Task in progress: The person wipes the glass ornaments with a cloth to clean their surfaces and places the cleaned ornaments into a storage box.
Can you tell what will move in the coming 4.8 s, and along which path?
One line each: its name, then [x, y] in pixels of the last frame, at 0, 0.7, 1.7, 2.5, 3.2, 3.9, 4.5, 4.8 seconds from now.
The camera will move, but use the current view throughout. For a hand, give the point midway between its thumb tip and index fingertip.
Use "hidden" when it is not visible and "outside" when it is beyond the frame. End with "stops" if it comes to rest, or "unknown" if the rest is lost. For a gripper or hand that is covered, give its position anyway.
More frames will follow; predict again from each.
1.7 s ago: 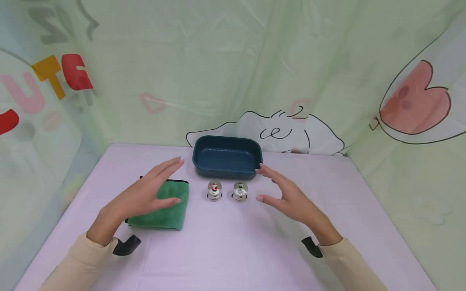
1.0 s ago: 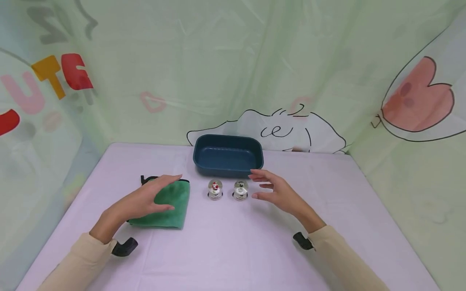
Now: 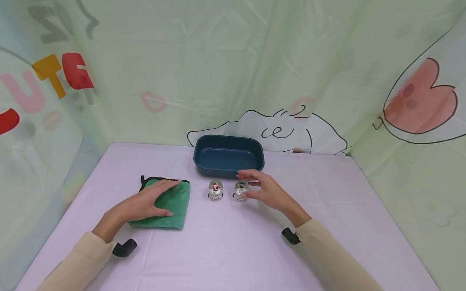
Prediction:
green cleaning cloth: [161, 205] [161, 205] [163, 204] [164, 204] [166, 204] [174, 194] [196, 180] [206, 177]
snow globe with red Santa figure: [216, 190] [216, 190] [216, 189] [214, 189] [223, 179] [233, 175] [231, 169] [227, 171]
left hand: [188, 198] [190, 200] [192, 203] [191, 205] [189, 202] [190, 181] [205, 167] [217, 164]
right hand: [250, 184] [238, 184] [225, 188] [223, 188] [231, 179] [240, 177] [237, 172] [233, 171]

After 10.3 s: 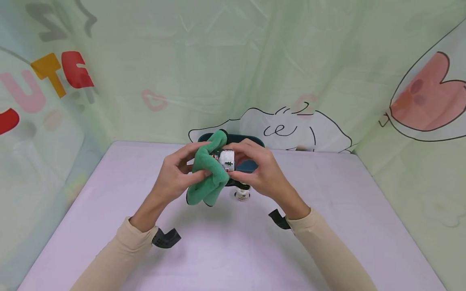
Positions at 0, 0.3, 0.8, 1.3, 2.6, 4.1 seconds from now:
left hand: [221, 159] [221, 158] [225, 160] [225, 164] [223, 158] [229, 164]

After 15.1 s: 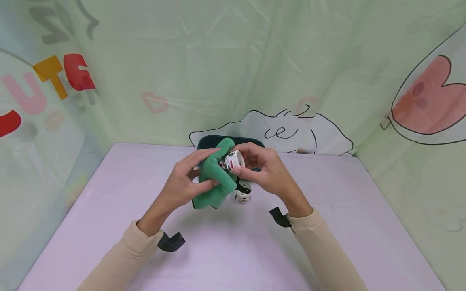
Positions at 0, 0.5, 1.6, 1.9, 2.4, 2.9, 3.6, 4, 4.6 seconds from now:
left hand: [230, 166] [225, 163] [225, 162] [227, 164] [231, 167] [230, 166] [224, 161] stops

